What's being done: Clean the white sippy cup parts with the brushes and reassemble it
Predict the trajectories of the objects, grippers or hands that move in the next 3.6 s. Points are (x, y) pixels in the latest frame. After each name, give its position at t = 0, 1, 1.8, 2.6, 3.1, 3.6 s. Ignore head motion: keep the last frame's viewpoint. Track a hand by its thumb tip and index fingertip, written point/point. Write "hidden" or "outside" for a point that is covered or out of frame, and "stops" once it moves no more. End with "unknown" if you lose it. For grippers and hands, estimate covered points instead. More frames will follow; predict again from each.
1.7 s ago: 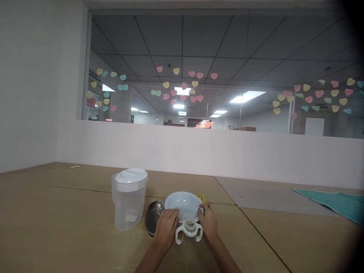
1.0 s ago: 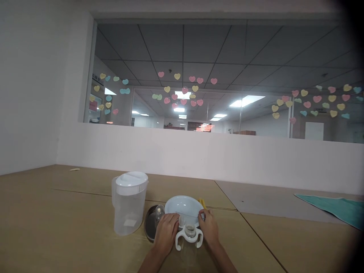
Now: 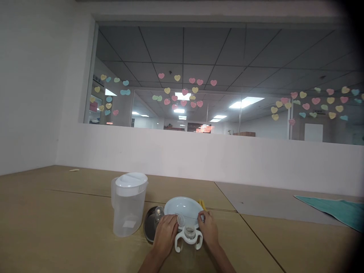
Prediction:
thin wire straw brush: (195, 218) (195, 218) (194, 218) (193, 216) (194, 216) (190, 206)
right hand: (201, 215)/(198, 216) (201, 215)/(199, 216) (201, 215)/(198, 216) (201, 215)/(199, 216) (201, 216)/(199, 217) (193, 212)/(193, 207)

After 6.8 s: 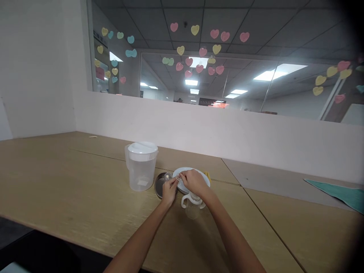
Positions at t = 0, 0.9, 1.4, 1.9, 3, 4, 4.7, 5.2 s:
thin wire straw brush: hidden hidden hidden hidden (218, 165) hidden (185, 182) (185, 182)
clear silicone spout with straw: (178, 179) (180, 180) (179, 180) (179, 181) (183, 184) (183, 179) (190, 177) (189, 182)
left hand: (179, 178)/(182, 182) (181, 180)/(183, 181) (181, 182)/(184, 184) (180, 182)/(184, 185) (183, 185)/(185, 186) (183, 183)/(185, 184) (178, 180)/(180, 180) (171, 182)/(175, 179)
right hand: (181, 174)/(181, 180) (179, 172)/(179, 178) (177, 176)/(180, 182) (176, 173)/(179, 177) (224, 160)/(221, 162) (188, 183)/(186, 178) (191, 176)/(189, 179) (193, 182)/(189, 184)

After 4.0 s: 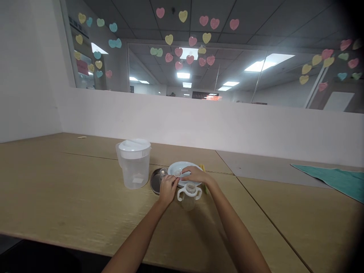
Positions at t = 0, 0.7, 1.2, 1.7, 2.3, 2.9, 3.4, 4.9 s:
clear silicone spout with straw: (179, 174) (185, 171) (185, 177) (191, 159) (190, 178) (180, 174) (175, 173) (179, 176)
white screw collar ring: hidden hidden (170, 185) (168, 181) (165, 175) (177, 173) (175, 173) (179, 177)
left hand: (179, 178)/(180, 179) (173, 175)/(175, 175) (166, 178)/(170, 174) unknown
right hand: (183, 177)/(181, 173) (186, 171)/(184, 174) (188, 176)/(185, 178) (192, 159)/(188, 157) (193, 183)/(190, 179) (178, 182)/(172, 165) (176, 178)/(172, 170) (178, 186)/(177, 174)

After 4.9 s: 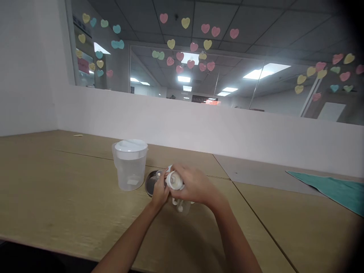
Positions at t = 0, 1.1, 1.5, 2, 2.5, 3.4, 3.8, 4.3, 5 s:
clear sippy cup with white handles: (183, 205) (186, 199) stops
clear silicone spout with straw: (175, 180) (189, 178) (186, 182) (186, 180) (186, 181) stops
white screw collar ring: (175, 180) (189, 185) (186, 188) stops
left hand: (172, 182)/(171, 172) (188, 199)/(186, 187) (187, 197)/(185, 189) (187, 197)/(184, 189) (187, 196)/(185, 188) (187, 198)/(184, 188) (187, 197)/(184, 187) (186, 198)/(184, 181) (186, 198)/(183, 181)
right hand: (174, 189)/(173, 177) (189, 191)/(187, 180) (187, 187)/(183, 183) (186, 183)/(184, 180) (192, 182)/(184, 182) (188, 184)/(182, 175) (186, 182)/(180, 178) (186, 193)/(181, 179) (180, 188)/(187, 187)

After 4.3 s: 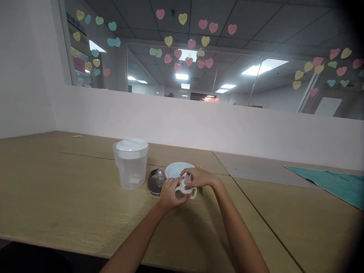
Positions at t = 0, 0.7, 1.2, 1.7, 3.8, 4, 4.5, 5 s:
clear sippy cup with white handles: (187, 194) (186, 194) (181, 195) (181, 194) (178, 189) (179, 190) (182, 191) (182, 192)
clear dome cap: (161, 177) (161, 177) (161, 177) (161, 174) (156, 176) (154, 175) (175, 179) (178, 179)
left hand: (187, 194)/(185, 179) (187, 194)/(184, 179) (173, 181)/(173, 172) (162, 179)/(163, 173) (158, 179)/(160, 174) (159, 175)/(159, 170) (175, 187)/(177, 181) (174, 187)/(177, 180)
right hand: (187, 189)/(181, 176) (181, 186)/(188, 184) (184, 183)/(185, 183) (184, 183)/(185, 183) (183, 183)/(183, 179) stops

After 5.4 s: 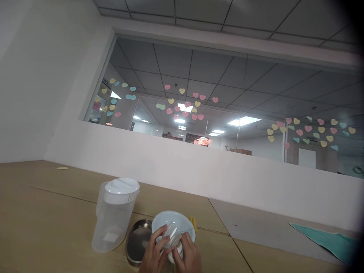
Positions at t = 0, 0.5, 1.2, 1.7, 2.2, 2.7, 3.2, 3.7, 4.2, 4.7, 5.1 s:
clear dome cap: (171, 235) (172, 236) (173, 236) (175, 237) (175, 240) (175, 239) stops
left hand: (164, 250)/(168, 238) (166, 250)/(169, 238) (168, 252)/(168, 238) (171, 256)/(173, 238) (172, 254)/(176, 236) (170, 253)/(171, 229) (173, 254)/(173, 230) (172, 252)/(173, 228) (172, 252)/(174, 228) (177, 253)/(177, 227) (177, 252)/(177, 225)
right hand: (175, 246)/(175, 240) (175, 246)/(175, 238) (175, 247)/(176, 238) (175, 250)/(177, 235) (174, 252)/(177, 235) (173, 251)/(176, 235) (173, 253)/(176, 233) (173, 252)/(176, 233) (173, 250)/(177, 240) (176, 254)/(183, 228) (175, 251)/(182, 228)

